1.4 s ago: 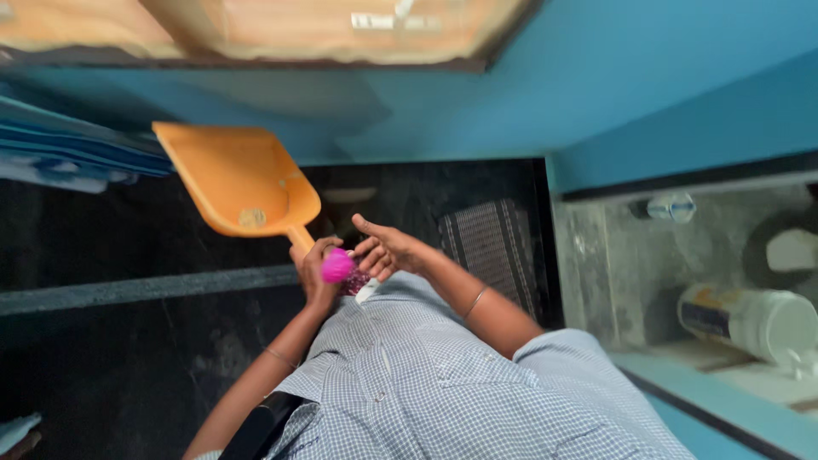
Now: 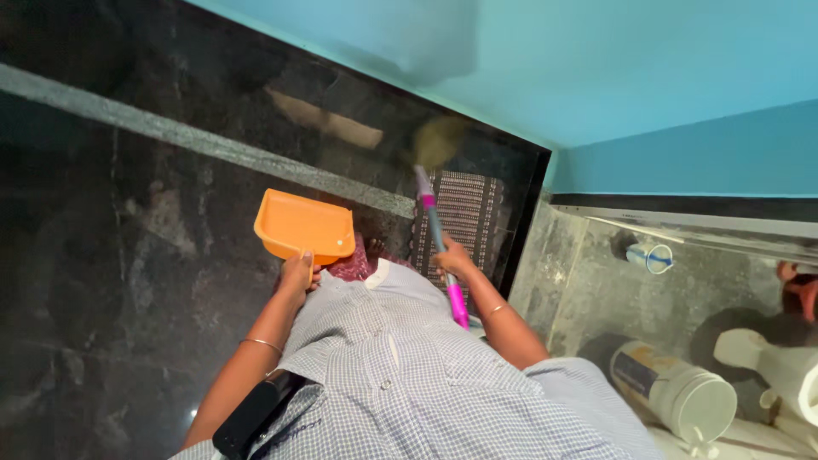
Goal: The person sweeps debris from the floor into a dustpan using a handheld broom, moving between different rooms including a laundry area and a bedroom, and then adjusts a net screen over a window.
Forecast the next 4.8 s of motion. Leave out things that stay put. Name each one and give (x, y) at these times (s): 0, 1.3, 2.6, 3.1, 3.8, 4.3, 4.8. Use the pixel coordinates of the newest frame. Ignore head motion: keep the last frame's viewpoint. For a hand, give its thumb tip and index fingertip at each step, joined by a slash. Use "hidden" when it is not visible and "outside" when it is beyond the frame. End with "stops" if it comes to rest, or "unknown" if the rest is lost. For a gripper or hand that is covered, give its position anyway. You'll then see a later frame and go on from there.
orange plastic dustpan: (305, 229) (212, 295) (144, 271) (214, 250) (287, 262) (359, 264) (329, 255)
grass broom with pink and grey handle: (429, 208) (282, 256) (94, 66) (156, 153) (183, 78) (251, 228) (238, 120)
left hand: (309, 252)/(314, 255) (232, 288)/(234, 297) (162, 264)/(183, 267) (216, 243)/(242, 245) (293, 261)/(304, 250) (366, 266)/(376, 253) (340, 256)/(347, 247)
right hand: (435, 260)/(441, 233) (362, 276)/(348, 260) (201, 63)/(193, 50) (218, 121)/(214, 120) (237, 87)/(240, 82) (300, 198)/(297, 194) (291, 122)/(294, 115)

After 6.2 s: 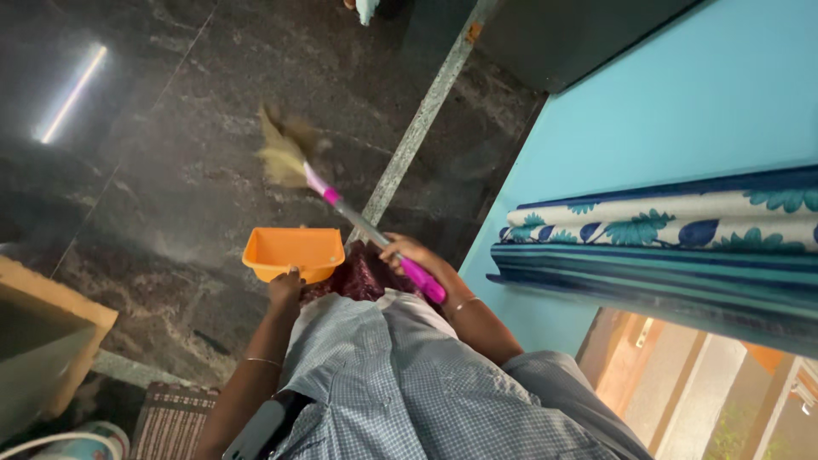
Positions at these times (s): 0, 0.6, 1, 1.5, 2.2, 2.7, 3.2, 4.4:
orange plastic dustpan: (294, 253) (290, 167) (293, 127) (324, 96) (349, 48) outside outside outside
grass broom with pink and grey handle: (335, 199) (485, 145) (322, 96) (495, 4) outside outside outside outside
left hand: (295, 263)/(299, 270) (294, 191)/(295, 196) (297, 146)/(300, 156) (329, 112)/(334, 121) (354, 69)/(359, 77) outside/(355, 3) outside outside
right hand: (385, 255)/(378, 237) (469, 168)/(468, 172) (383, 157)/(381, 147) (487, 49)/(490, 53) (478, 45)/(477, 46) outside outside outside

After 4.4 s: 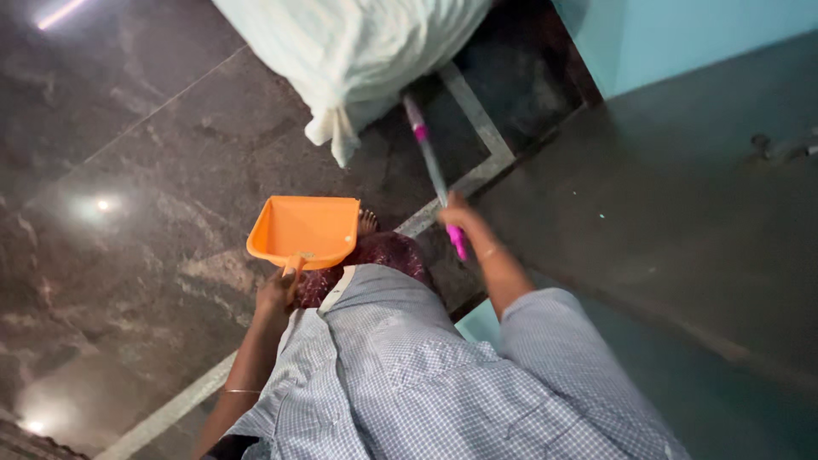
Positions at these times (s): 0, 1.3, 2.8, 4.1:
orange plastic dustpan: (304, 231) (189, 347) (104, 332) outside
grass broom with pink and grey handle: (422, 138) (262, 207) (1, 152) outside
left hand: (290, 271)/(297, 265) (204, 370)/(213, 364) (134, 346)/(142, 338) (12, 401)/(24, 397)
right hand: (437, 210)/(445, 199) (310, 281)/(317, 273) (102, 171)/(97, 151) outside

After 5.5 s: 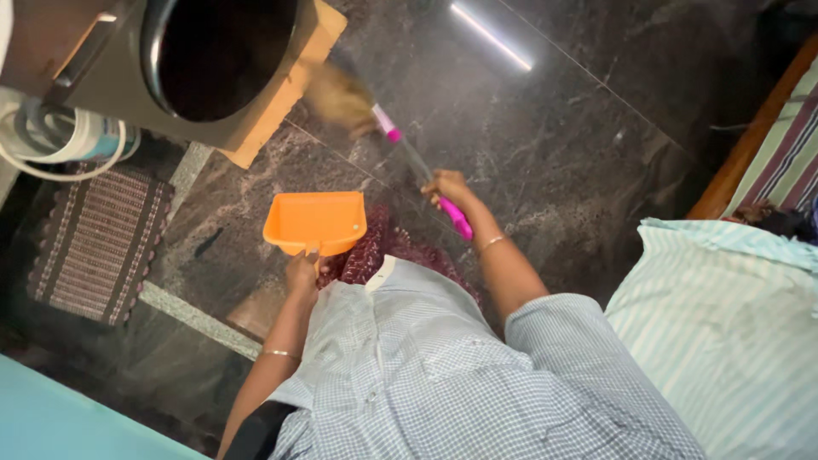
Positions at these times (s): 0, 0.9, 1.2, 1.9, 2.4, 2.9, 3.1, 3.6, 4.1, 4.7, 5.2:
orange plastic dustpan: (316, 222) (347, 128) (366, 143) (380, 153) (429, 159) (458, 161) (466, 159) (503, 132) (552, 81) (570, 80) (608, 107)
grass broom with pink and grey handle: (395, 137) (489, 151) (513, 222) (501, 157) (534, 276) (570, 143) (602, 209) (575, 189) (646, 126) (634, 163) (711, 137)
left hand: (314, 251)/(318, 253) (336, 151)/(338, 155) (349, 157)/(348, 163) (358, 164)/(355, 169) (410, 171)/(408, 177) (437, 171)/(435, 178) (446, 166)/(444, 175) (487, 131)/(479, 141) (530, 86)/(524, 94) (538, 97)/(538, 99) (577, 122)/(579, 122)
right hand: (422, 191)/(420, 184) (462, 246)/(483, 228) (450, 278)/(466, 274) (455, 224)/(458, 229) (500, 268)/(503, 279) (526, 229)/(531, 221) (545, 255)/(538, 259) (517, 196)/(522, 204) (582, 180)/(578, 180) (580, 180)/(583, 188) (665, 200)/(660, 211)

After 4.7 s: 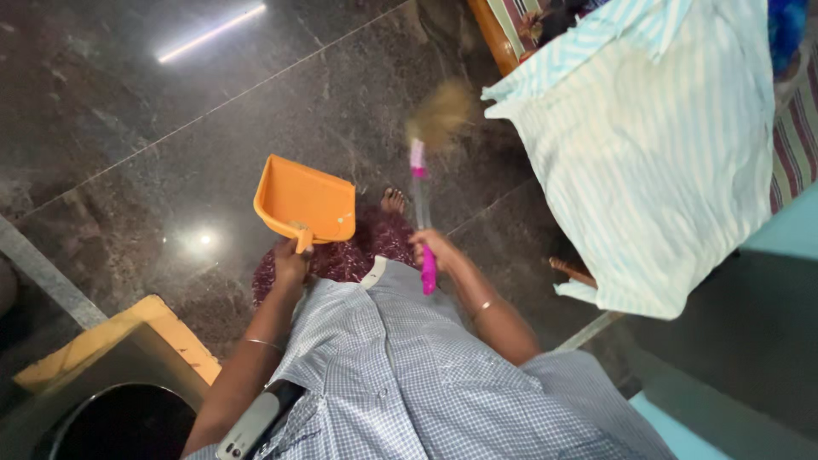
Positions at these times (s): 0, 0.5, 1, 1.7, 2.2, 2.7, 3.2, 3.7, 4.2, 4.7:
orange plastic dustpan: (305, 201) (351, 168) (374, 153) (352, 116) (357, 78) (367, 54) (344, 61) (327, 83) (301, 38) (177, 47)
grass broom with pink and grey handle: (419, 174) (432, 112) (524, 179) (415, 52) (508, 191) (511, 142) (462, 71) outside (422, 9) (256, 7)
left hand: (310, 247)/(312, 242) (353, 217)/(353, 205) (374, 200)/(372, 189) (352, 168)/(347, 158) (338, 126)/(339, 118) (356, 99)/(351, 95) (345, 104)/(339, 101) (339, 127)/(332, 124) (316, 102)/(307, 94) (207, 94)/(206, 93)
right hand: (410, 238)/(419, 240) (470, 206)/(478, 216) (494, 187)/(503, 187) (474, 164)/(483, 159) (454, 208)/(452, 213) (441, 114)/(443, 120) (455, 81)/(469, 76) (377, 92)/(391, 72) (466, 125)/(469, 127) (335, 79)/(343, 92)

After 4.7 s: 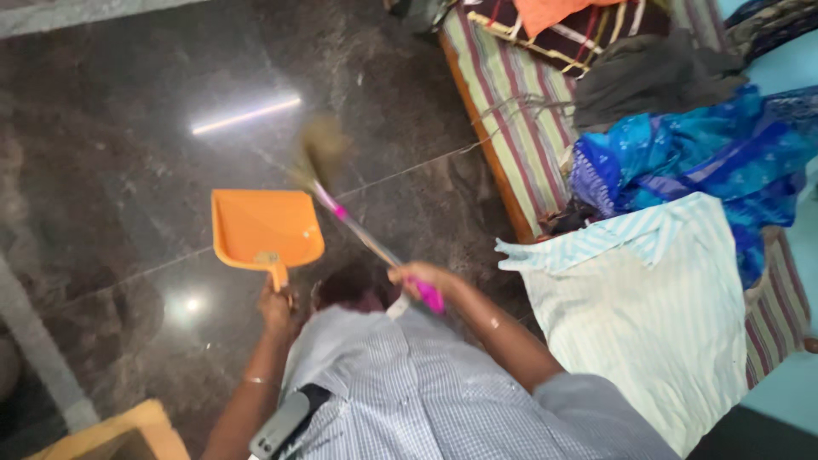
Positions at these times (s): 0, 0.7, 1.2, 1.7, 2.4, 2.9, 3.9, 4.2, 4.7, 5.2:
orange plastic dustpan: (267, 231) (260, 153) (243, 71) (243, 16) outside outside outside outside outside outside
grass broom with pink and grey handle: (340, 212) (423, 113) outside outside outside outside outside outside outside outside
left hand: (284, 272)/(280, 266) (271, 201)/(262, 194) (259, 112)/(254, 111) (249, 51)/(251, 51) outside outside outside outside outside outside
right hand: (393, 272)/(398, 283) (423, 169)/(432, 173) (361, 66)/(354, 79) (375, 25)/(382, 26) outside outside outside outside outside outside

